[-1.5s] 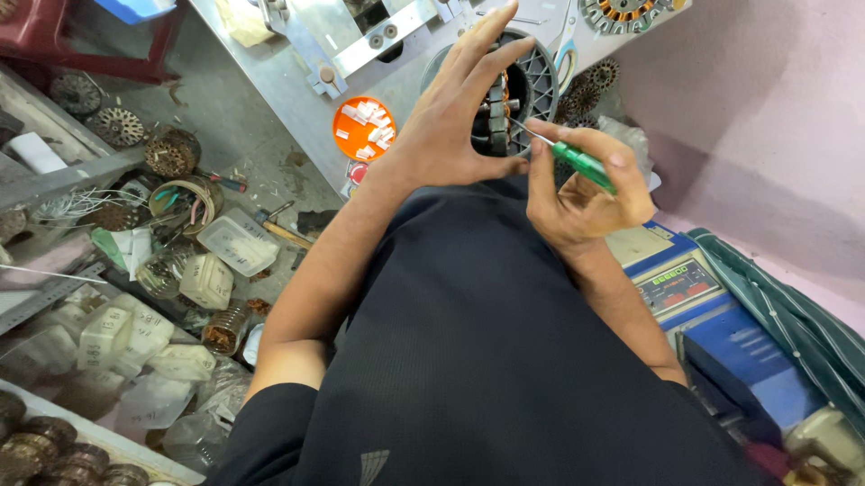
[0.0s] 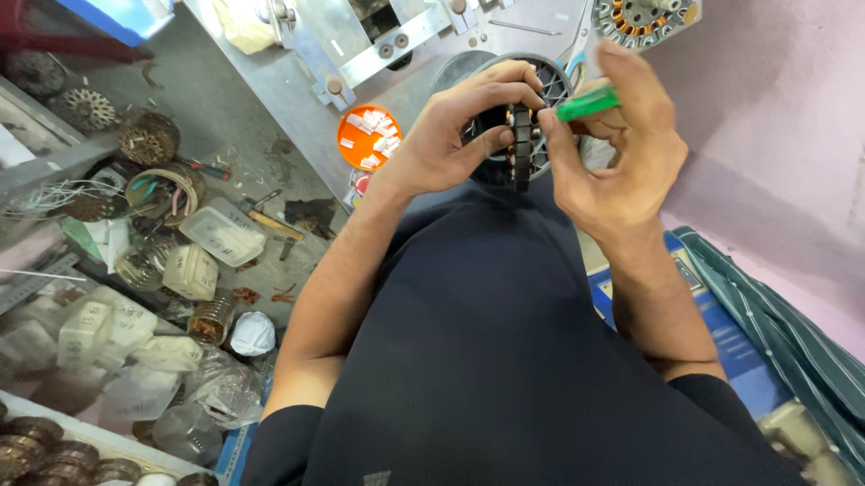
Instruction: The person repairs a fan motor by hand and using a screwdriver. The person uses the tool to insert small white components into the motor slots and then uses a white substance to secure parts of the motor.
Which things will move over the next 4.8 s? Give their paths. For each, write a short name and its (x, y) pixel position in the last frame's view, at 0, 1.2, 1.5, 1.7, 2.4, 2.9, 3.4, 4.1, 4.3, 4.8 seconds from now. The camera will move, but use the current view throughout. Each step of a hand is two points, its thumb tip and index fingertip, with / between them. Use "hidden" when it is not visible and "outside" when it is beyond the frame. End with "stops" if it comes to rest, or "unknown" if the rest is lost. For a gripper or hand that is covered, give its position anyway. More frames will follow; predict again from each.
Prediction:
copper-wound motor stator with shaft: (520, 143) (540, 113) (538, 110) (537, 89) (542, 59) (542, 65) (554, 75) (522, 112) (517, 108) (526, 142)
green-handled screwdriver: (574, 108) (597, 106) (601, 108) (610, 48) (594, 12) (587, 63) hidden hidden hidden hidden
left hand: (518, 139)/(530, 102) (520, 129)/(534, 97) (518, 135)/(536, 91) (534, 179)/(522, 48) (546, 167)/(515, 24) (545, 163)/(513, 24) (547, 159)/(527, 33) (352, 140)/(345, 132) (363, 152)/(352, 144) (397, 158)/(386, 141)
right hand: (552, 112)/(623, 54) (576, 109)/(634, 78) (577, 110)/(632, 74) (571, 66)/(640, 6) (558, 54)/outside (557, 84)/(584, 20) (554, 119)/(577, 99) (546, 91)/(548, 75) (549, 79)/(547, 72) (570, 103)/(572, 96)

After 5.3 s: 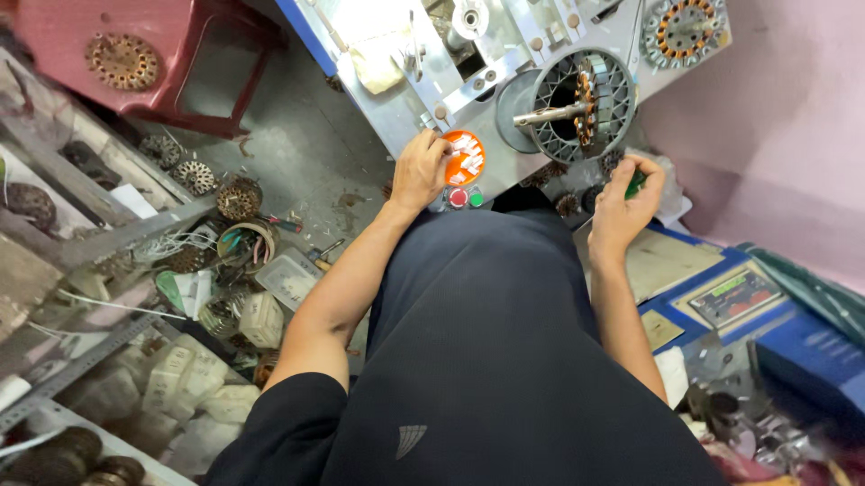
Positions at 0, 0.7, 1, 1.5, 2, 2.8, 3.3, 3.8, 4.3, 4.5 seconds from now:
copper-wound motor stator with shaft: (588, 107) (588, 107) (588, 107) (588, 107) (537, 95) (539, 105) (543, 105) stops
green-handled screwdriver: (632, 182) (590, 142) (609, 132) (626, 100) (610, 98) (608, 102) (605, 97) (586, 101) (599, 82) (613, 75)
small white insulation piece: hidden (543, 137) (561, 129) (575, 88) (569, 85) (567, 85) (566, 80) (564, 74) hidden hidden
left hand: (450, 157)/(448, 150) (530, 146)/(531, 131) (548, 134)/(551, 121) (576, 116)/(552, 26) (572, 117)/(555, 35) (569, 115)/(572, 34) (547, 84)/(566, 42) (544, 84)/(560, 54) stops
right hand: (629, 156)/(630, 159) (551, 137)/(556, 124) (569, 134)/(575, 115) (586, 92)/(595, 82) (572, 90)/(584, 79) (571, 90)/(585, 79) (570, 87)/(581, 74) (565, 92)/(571, 78) (568, 99)/(568, 81) (571, 100)/(571, 82)

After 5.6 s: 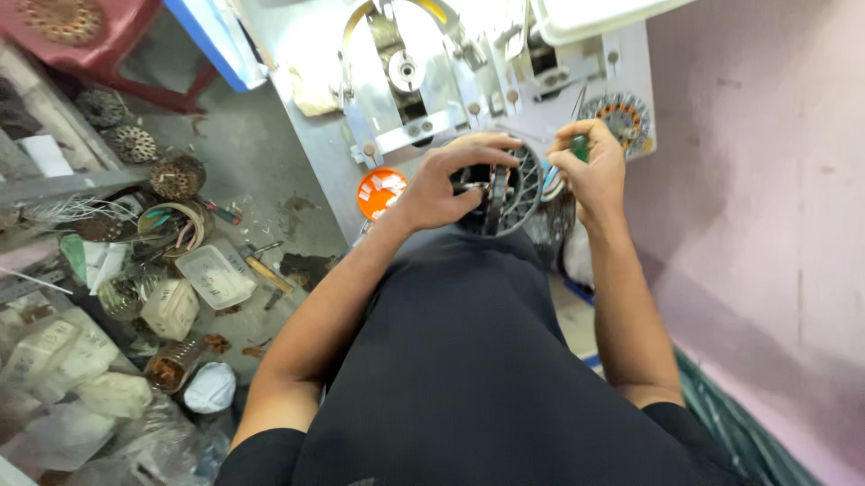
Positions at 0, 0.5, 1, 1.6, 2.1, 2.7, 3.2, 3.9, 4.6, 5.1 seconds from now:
copper-wound motor stator with shaft: (496, 192) (500, 209) (508, 189) (498, 179) (495, 185) hidden hidden hidden (544, 211) (544, 211)
green-handled screwdriver: (578, 147) (560, 138) (576, 125) stops
bunch of white insulation papers: hidden hidden hidden hidden outside (587, 108) (561, 184) (550, 219) (553, 215) hidden
left hand: (469, 195)/(505, 164) (468, 184)/(488, 156) (476, 155)/(489, 138) (465, 154)/(481, 133) (467, 147)/(474, 130) (593, 163)/(620, 142) (575, 246)/(600, 240) (559, 204)/(556, 188) (534, 170)/(525, 150) (438, 180)/(439, 162)
right hand: (548, 163)/(558, 138) (565, 121)/(564, 110) outside outside outside (582, 118)/(566, 95) (551, 156)/(542, 175) (563, 184)/(560, 210) (559, 192)/(559, 190) (586, 187)/(572, 222)

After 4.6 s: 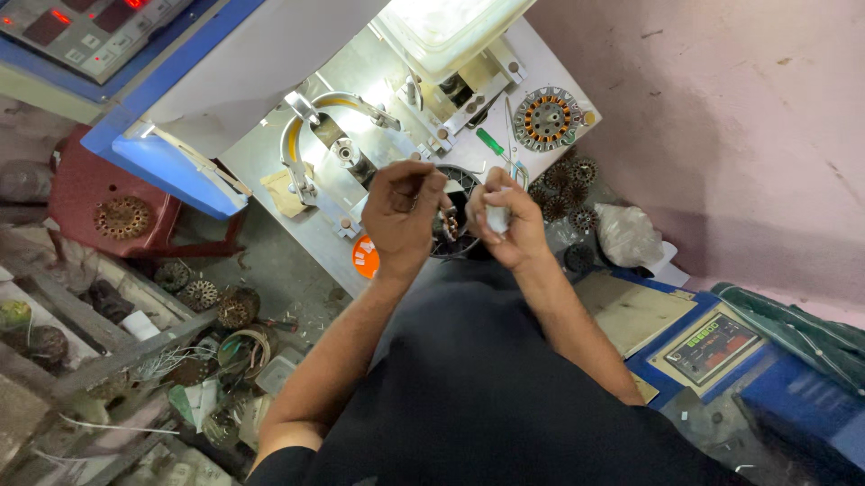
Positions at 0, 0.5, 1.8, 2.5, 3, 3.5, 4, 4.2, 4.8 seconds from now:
bunch of white insulation papers: (496, 216) hidden (527, 257) hidden hidden hidden hidden hidden hidden
small white insulation piece: hidden hidden hidden hidden hidden (424, 221) (458, 225) (464, 230) (462, 198)
left hand: (439, 179)/(427, 165) (368, 210)/(369, 197) (399, 222)/(394, 222) (409, 226)/(394, 224) (406, 221)/(397, 225) (411, 227)/(408, 209) (448, 232)/(445, 220) (455, 240)/(451, 232) (456, 216)/(442, 200)
right hand: (494, 194)/(494, 193) (504, 182)/(505, 216) (525, 225)/(523, 251) (502, 220)/(526, 256) (504, 215)/(506, 243) (438, 240)/(438, 225) (469, 230)/(471, 218) (474, 231)/(474, 225) (470, 200)/(466, 188)

